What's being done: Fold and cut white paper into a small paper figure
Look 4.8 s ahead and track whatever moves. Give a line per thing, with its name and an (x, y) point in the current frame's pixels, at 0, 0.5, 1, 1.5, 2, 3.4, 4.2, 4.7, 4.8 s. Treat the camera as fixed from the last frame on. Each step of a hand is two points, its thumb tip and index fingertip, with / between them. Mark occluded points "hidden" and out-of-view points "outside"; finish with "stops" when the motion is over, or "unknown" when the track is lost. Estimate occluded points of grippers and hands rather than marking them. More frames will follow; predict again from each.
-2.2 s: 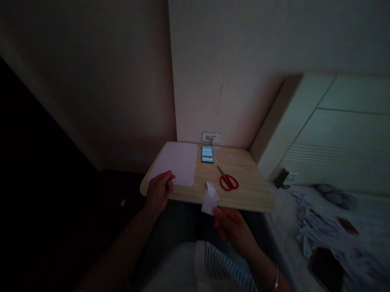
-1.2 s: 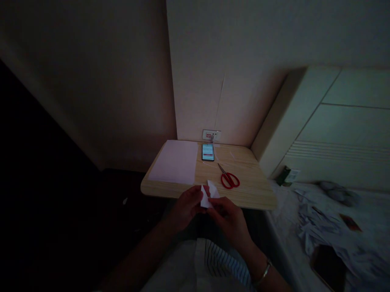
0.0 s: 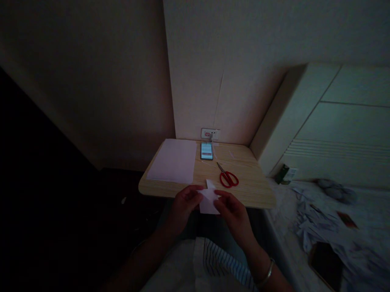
creased white paper: (208, 203) (207, 203) (209, 200) (211, 197) (211, 207) (205, 198) (200, 200) (200, 202) (202, 204)
left hand: (203, 195)/(202, 188) (203, 195)/(202, 187) (208, 202)/(208, 190) (205, 199)/(202, 191) (206, 204)/(207, 200) (198, 189)/(198, 195) (195, 191)/(197, 190) (194, 190)/(193, 187) (196, 187)/(195, 189)
right hand: (216, 201)/(215, 193) (217, 205)/(215, 193) (212, 200)/(218, 185) (224, 192)/(224, 195) (217, 197)/(218, 192) (219, 198)/(222, 190) (203, 206)/(199, 196) (217, 211)/(214, 215) (214, 208)/(215, 213)

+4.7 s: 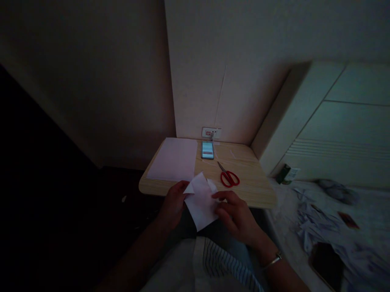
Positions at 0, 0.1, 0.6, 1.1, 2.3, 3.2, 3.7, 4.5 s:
creased white paper: (201, 202) (203, 204) (211, 219) (213, 225) (206, 221) (200, 227) (206, 224) (208, 224)
left hand: (195, 190)/(193, 187) (197, 187)/(195, 189) (207, 197)/(207, 200) (209, 201)/(206, 209) (207, 198)/(205, 195) (206, 199)/(207, 197) (204, 196)/(204, 198) (207, 199)/(205, 200)
right hand: (218, 212)/(215, 216) (215, 208)/(216, 214) (216, 203)/(217, 189) (216, 207)/(214, 204) (217, 205)/(212, 201) (216, 216)/(209, 207) (214, 212)/(208, 204) (213, 204)/(208, 204)

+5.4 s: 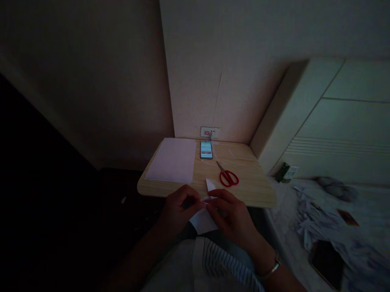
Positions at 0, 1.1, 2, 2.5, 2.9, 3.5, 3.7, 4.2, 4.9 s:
creased white paper: (204, 219) (209, 221) (218, 219) (214, 224) (210, 234) (211, 240) (211, 240) (211, 233) (210, 227)
left hand: (204, 204)/(199, 204) (204, 206)/(203, 205) (210, 214)/(207, 215) (202, 209)/(204, 214) (206, 211)/(208, 214) (206, 215)/(209, 217) (205, 212)/(209, 211) (207, 206)/(208, 202) (207, 212)/(209, 199)
right hand: (210, 208)/(204, 206) (211, 209)/(210, 206) (217, 215)/(215, 208) (227, 215)/(213, 207) (213, 215)/(212, 214) (215, 214)/(217, 219) (213, 210)/(215, 214) (213, 204)/(213, 206) (216, 200)/(215, 199)

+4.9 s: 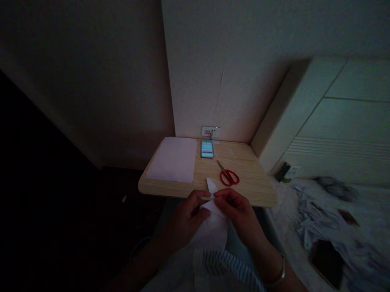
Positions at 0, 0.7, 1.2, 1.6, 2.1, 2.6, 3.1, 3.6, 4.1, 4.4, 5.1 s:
creased white paper: (211, 225) (207, 220) (209, 225) (209, 227) (209, 227) (218, 228) (216, 232) (211, 233) (212, 242) (211, 243) (208, 244)
left hand: (208, 211)/(210, 197) (204, 201)/(203, 199) (207, 200)/(206, 203) (207, 198)/(208, 201) (209, 204)/(204, 203) (211, 217)/(211, 212) (210, 203)/(206, 209) (208, 203)/(204, 206) (201, 218)/(209, 223) (205, 215)/(213, 219) (210, 223)/(210, 228)
right hand: (217, 199)/(216, 198) (215, 208)/(212, 195) (216, 194)/(220, 184) (218, 192)/(211, 196) (215, 198)/(212, 198) (213, 204)/(213, 202) (211, 206)/(211, 206) (219, 218)/(213, 215) (223, 222)/(212, 224) (212, 218)/(212, 223) (214, 221)/(211, 224)

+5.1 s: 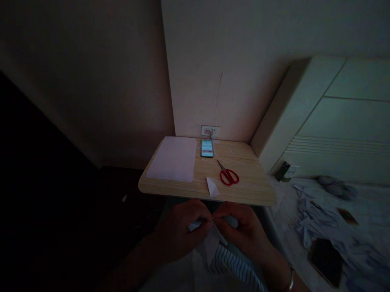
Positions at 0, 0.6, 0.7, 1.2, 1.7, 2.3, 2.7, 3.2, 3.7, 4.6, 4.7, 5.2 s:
creased white paper: (208, 243) (206, 238) (205, 236) (201, 235) (206, 230) (204, 222) (206, 221) (206, 223) (207, 229) stops
left hand: (210, 223)/(210, 228) (207, 207)/(209, 201) (207, 205)/(209, 203) (207, 201)/(206, 204) (211, 224)/(211, 198) (200, 194)/(196, 187) (204, 195)/(202, 194) (206, 199)/(208, 198) (205, 201)/(206, 198) (208, 206)/(204, 191) (208, 207)/(206, 191) (210, 200)/(209, 203)
right hand: (214, 220)/(211, 224) (214, 211)/(212, 217) (212, 213)/(210, 216) (209, 207)/(211, 215) (214, 203)/(216, 210) (215, 203)/(216, 208) (219, 198)/(221, 206) (214, 202)/(211, 199) (215, 205)/(213, 200) (214, 201)/(212, 201) (215, 199)/(215, 203) (210, 204)/(211, 207)

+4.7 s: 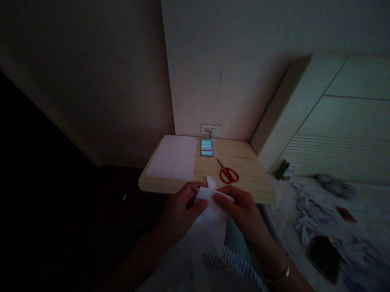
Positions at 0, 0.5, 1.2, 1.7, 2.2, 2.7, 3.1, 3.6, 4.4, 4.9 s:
creased white paper: (208, 223) (206, 225) (218, 221) (204, 224) (208, 220) (211, 220) (213, 227) (210, 235) (210, 230) (208, 222)
left hand: (209, 203)/(207, 187) (210, 196)/(209, 199) (181, 183)/(179, 189) (203, 197)/(202, 200) (208, 200)/(207, 195) (208, 202)/(202, 201) (208, 208)/(207, 205) (208, 204)/(206, 202) (207, 206)/(203, 205) (202, 209)/(208, 207)
right hand: (215, 195)/(215, 199) (211, 200)/(211, 203) (228, 195)/(231, 202) (223, 200)/(218, 193) (217, 193)/(216, 194) (214, 194)/(213, 194) (215, 196)/(216, 188) (218, 204)/(209, 201) (218, 210)/(206, 202) (215, 210)/(213, 195)

